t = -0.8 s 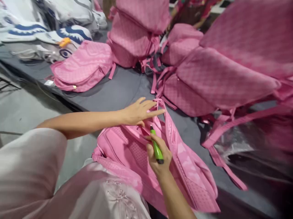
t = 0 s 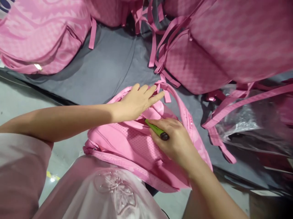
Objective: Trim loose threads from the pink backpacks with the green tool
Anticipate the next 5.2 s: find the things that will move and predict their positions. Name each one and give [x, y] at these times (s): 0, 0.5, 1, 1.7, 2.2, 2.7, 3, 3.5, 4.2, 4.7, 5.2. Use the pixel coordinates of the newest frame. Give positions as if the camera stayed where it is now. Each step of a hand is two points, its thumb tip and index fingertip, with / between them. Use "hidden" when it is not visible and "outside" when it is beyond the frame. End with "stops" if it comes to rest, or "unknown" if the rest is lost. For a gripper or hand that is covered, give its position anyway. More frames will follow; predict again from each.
green pen-shaped thread trimmer: [157, 130] [158, 130] [164, 130] [160, 129] [156, 127] [158, 128] [147, 127] [147, 126] [141, 122] [143, 123] [140, 122]
pink backpack with mesh back panel: [146, 144] [145, 138] [146, 139] [147, 139] [145, 138] [146, 139] [147, 142] [151, 143] [153, 140] stops
left hand: [140, 107]/[163, 91] [147, 109]/[178, 94] [154, 117]/[174, 93] [154, 118]/[172, 93] [150, 114]/[172, 93] [146, 112]/[172, 93] [133, 117]/[158, 87] [126, 111]/[157, 89] [115, 103]/[150, 88] [117, 103]/[150, 87] [118, 102]/[150, 88]
right hand: [150, 127]/[145, 121] [153, 127]/[147, 122] [156, 128]/[151, 123] [152, 127]/[147, 121] [151, 126]/[145, 121] [153, 126]/[147, 121] [143, 126]/[139, 119] [140, 124]/[138, 117] [134, 120]/[133, 113] [136, 121]/[135, 113] [132, 120]/[130, 113]

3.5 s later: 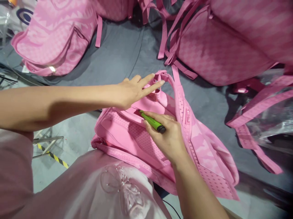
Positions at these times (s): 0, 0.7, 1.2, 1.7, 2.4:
green pen-shaped thread trimmer: [152, 122] [146, 118] [148, 119] [145, 118] [142, 118]
left hand: [131, 107]/[164, 82] [119, 100]/[156, 82] [122, 100]/[156, 81] [122, 99]/[156, 81] [125, 98]/[155, 81]
right hand: [145, 121]/[143, 113] [138, 117]/[137, 109] [140, 118]/[139, 109] [136, 116]/[134, 109] [134, 116]/[133, 109]

